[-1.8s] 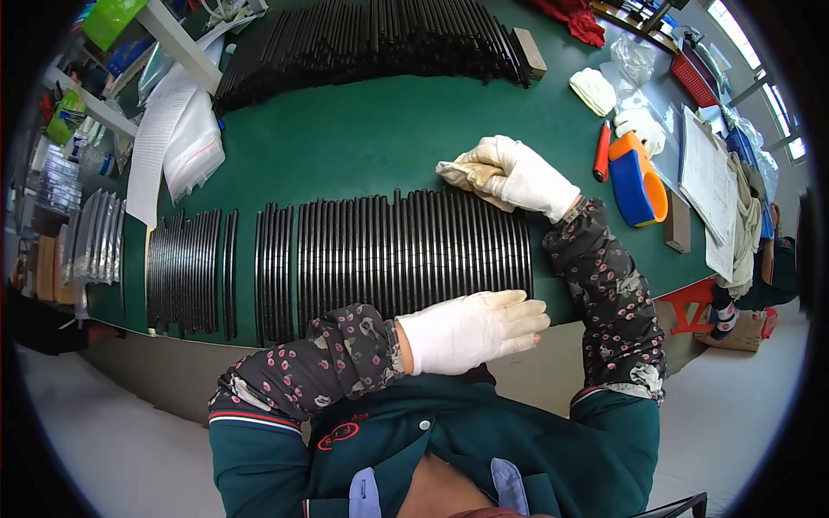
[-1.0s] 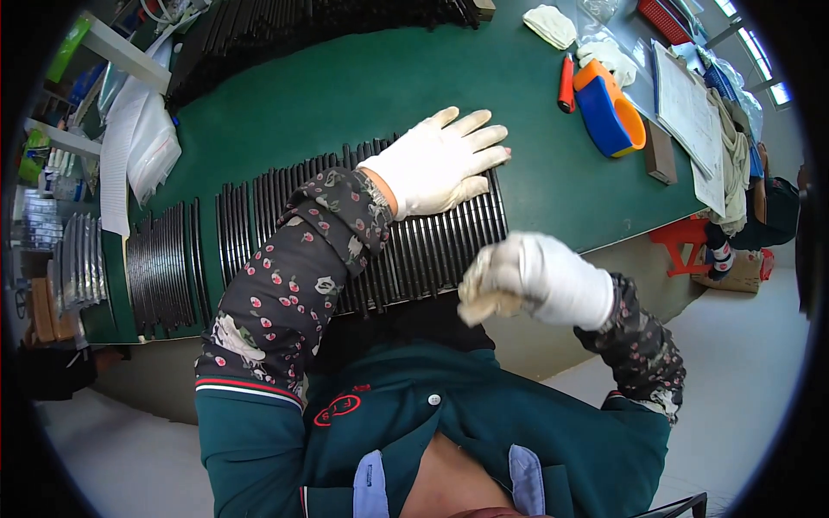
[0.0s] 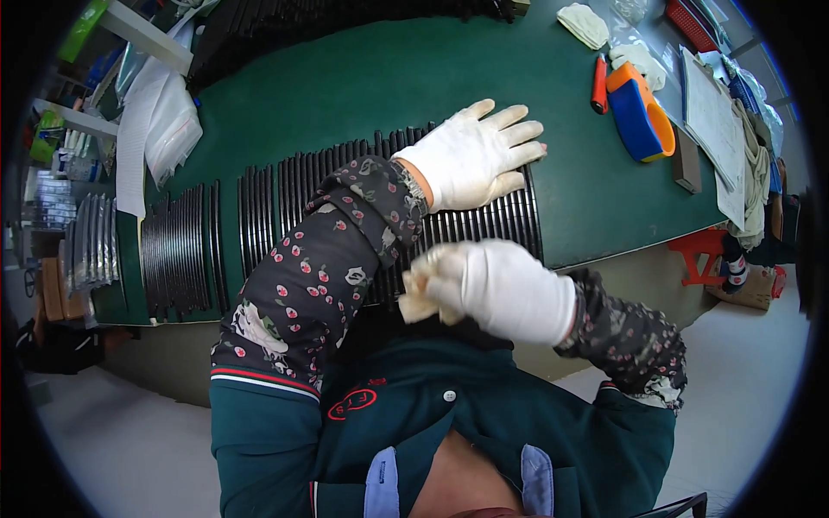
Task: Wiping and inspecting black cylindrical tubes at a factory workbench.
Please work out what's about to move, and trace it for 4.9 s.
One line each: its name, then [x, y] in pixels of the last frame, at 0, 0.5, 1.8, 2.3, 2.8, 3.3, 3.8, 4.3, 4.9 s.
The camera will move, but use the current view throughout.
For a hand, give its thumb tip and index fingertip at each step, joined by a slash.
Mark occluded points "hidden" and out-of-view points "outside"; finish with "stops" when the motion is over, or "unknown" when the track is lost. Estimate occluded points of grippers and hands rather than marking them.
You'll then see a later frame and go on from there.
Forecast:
stained beige wiping cloth: [425, 293] [467, 306] [557, 269] [452, 353] [421, 266] [454, 263] [389, 380] [307, 266] [392, 233]
row of glossy black tubes: [404, 218] [404, 215] [396, 224] [409, 218] [393, 220] [362, 229] [379, 220] [375, 220] [370, 220]
left hand: [517, 178]/[539, 143] [521, 180]/[541, 146] [451, 169]/[487, 115] [473, 191]/[506, 153] [479, 190]/[508, 154] [429, 160]/[462, 101] [400, 183]/[428, 139] unknown
right hand: [454, 303]/[442, 285] [487, 305]/[467, 297] [562, 272]/[550, 253] [469, 327]/[446, 326] [444, 296]/[414, 286] [462, 275]/[441, 245] [400, 351]/[370, 350] [333, 291]/[308, 277] [362, 228]/[348, 204]

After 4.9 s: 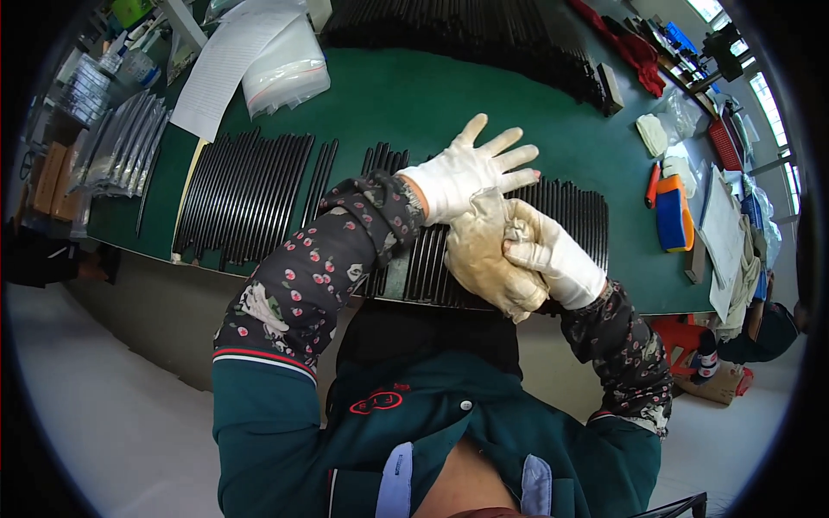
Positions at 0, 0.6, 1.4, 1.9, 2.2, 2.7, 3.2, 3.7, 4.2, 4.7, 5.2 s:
stained beige wiping cloth: [490, 254] [497, 204] [508, 215] [498, 199] [488, 213] [373, 272] [379, 366] [504, 255] [416, 217] [341, 317] [360, 268]
row of glossy black tubes: [490, 236] [490, 236] [490, 236] [472, 232] [478, 239] [481, 238] [482, 238] [468, 227] [469, 240] stops
left hand: [483, 189]/[530, 171] [485, 198]/[479, 188] [489, 194]/[484, 173] [378, 200]/[402, 154] [424, 224]/[454, 178] [427, 208]/[454, 173] [428, 208]/[457, 170] [349, 218]/[370, 166] [409, 198]/[438, 157] [414, 196]/[441, 157] [404, 197]/[431, 156]
right hand: [499, 240]/[479, 216] [546, 192]/[555, 154] [529, 216]/[538, 157] [519, 215]/[512, 192] [504, 228]/[498, 204] [400, 311]/[383, 295] [401, 349]/[382, 339] [513, 273]/[506, 240] [434, 240]/[426, 213] [365, 311]/[351, 301] [388, 283]/[363, 259]

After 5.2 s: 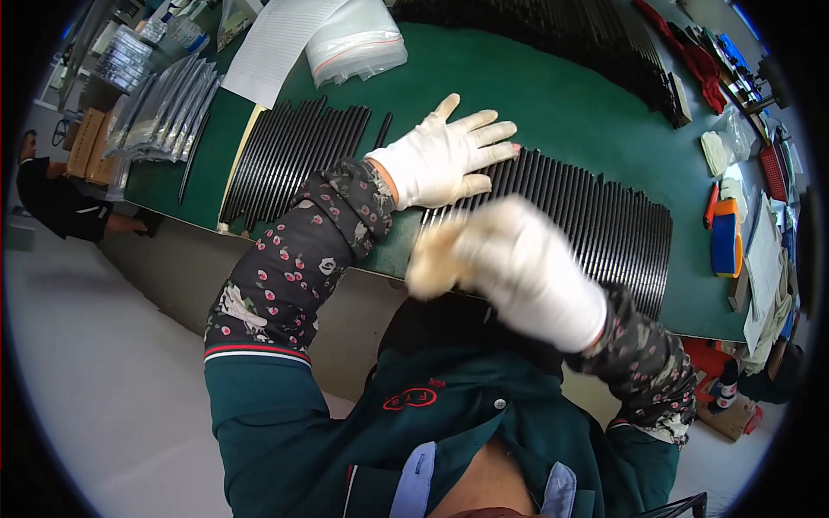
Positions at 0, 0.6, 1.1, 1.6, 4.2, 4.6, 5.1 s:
stained beige wiping cloth: [438, 256] [488, 283] [468, 262] [454, 245] [484, 111] [570, 104] [603, 149]
row of glossy black tubes: [541, 233] [545, 235] [543, 231] [543, 236] [523, 227] [521, 229] [529, 232]
left hand: [479, 185]/[509, 146] [474, 185]/[510, 147] [472, 177]/[509, 149] [475, 181]/[508, 147] [453, 307]/[492, 296] [458, 337]/[509, 300] [506, 350]/[552, 301]
right hand: [465, 275]/[443, 248] [511, 312]/[492, 295] [494, 269]/[477, 256] [484, 272]/[472, 261] [493, 134]/[481, 122] [578, 109]/[572, 87] [607, 174]/[606, 149]

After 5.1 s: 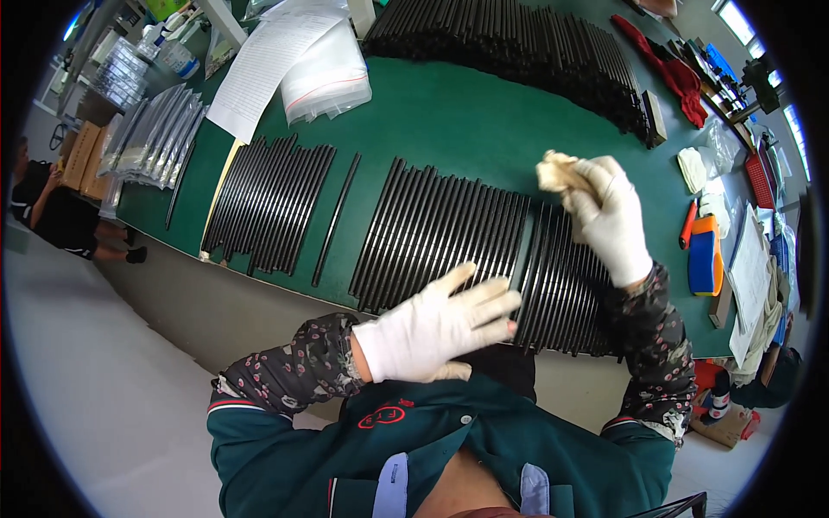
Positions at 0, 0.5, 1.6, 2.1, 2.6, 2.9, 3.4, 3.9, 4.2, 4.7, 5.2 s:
stained beige wiping cloth: [561, 175] [428, 303] [592, 168] [520, 289] [510, 230] [486, 263] [540, 165] [551, 162] [581, 195] [658, 234] [574, 222]
single glossy black tube: hidden hidden hidden hidden hidden [564, 151] [550, 165] [536, 225] [539, 249] [539, 249] [533, 246]
left hand: [467, 378]/[511, 329] [460, 390]/[504, 356] [523, 400]/[571, 357] [514, 394]/[562, 362] [507, 394]/[555, 365] [505, 393]/[554, 363] [505, 391]/[555, 360] [509, 392]/[555, 362] [508, 394]/[556, 362] [574, 373]/[611, 336] [557, 393]/[602, 365]
right hand: [566, 200]/[564, 175] [457, 267]/[445, 260] [599, 183]/[597, 157] [548, 289]/[540, 274] [527, 240]/[515, 233] [518, 254]/[506, 237] [559, 165]/[548, 153] [566, 160]/[554, 150] [592, 197]/[572, 179] [660, 226]/[656, 205] [585, 246]/[580, 230]

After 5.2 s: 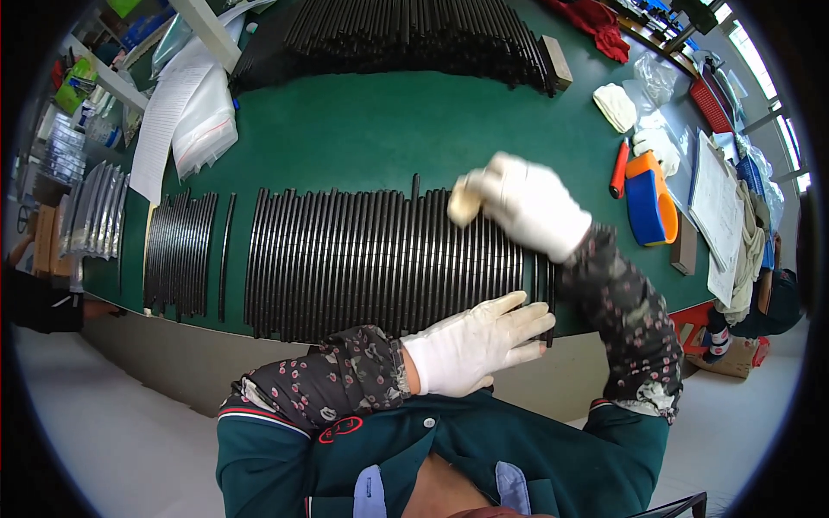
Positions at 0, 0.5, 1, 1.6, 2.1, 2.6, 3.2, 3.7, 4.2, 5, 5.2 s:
stained beige wiping cloth: [465, 202] [522, 153] [602, 230] [489, 396] [485, 280] [446, 416] [416, 262] [377, 407] [376, 321] [303, 283] [306, 389]
left hand: [495, 384]/[542, 347] [495, 388]/[544, 349] [528, 263]/[556, 241] [519, 260]/[546, 228] [519, 253]/[547, 224] [533, 255]/[557, 223] unknown
right hand: [485, 224]/[472, 209] [527, 157]/[523, 135] [606, 225]/[606, 200] [506, 380]/[491, 371] [494, 331]/[478, 314] [466, 398]/[447, 388] [429, 305]/[409, 288] [397, 385]/[375, 377] [397, 327]/[364, 310] [320, 318]/[304, 304] [332, 382]/[321, 370]

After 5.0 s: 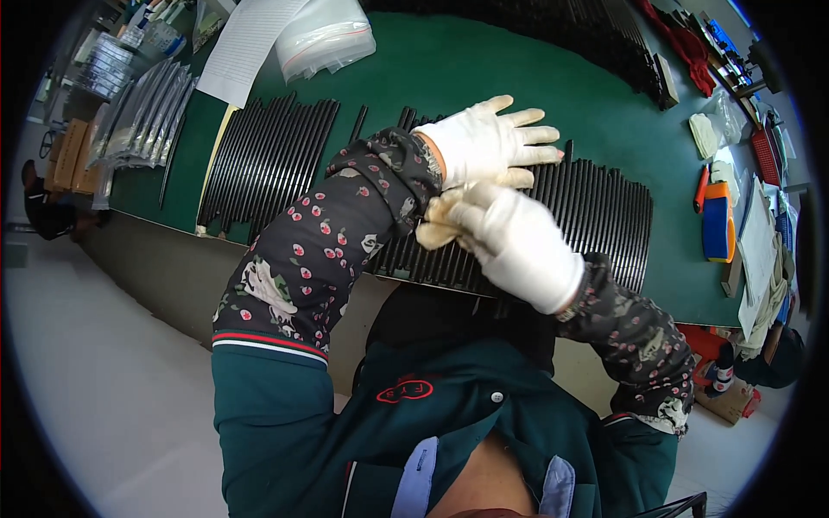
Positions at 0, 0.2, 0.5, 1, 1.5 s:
stained beige wiping cloth: [443, 220] [408, 342] [408, 355] [375, 301] [371, 316]
right hand: [453, 262]/[440, 244] [442, 335]/[431, 322] [438, 350]/[417, 337] [411, 293]/[387, 280] [393, 300]/[376, 289]

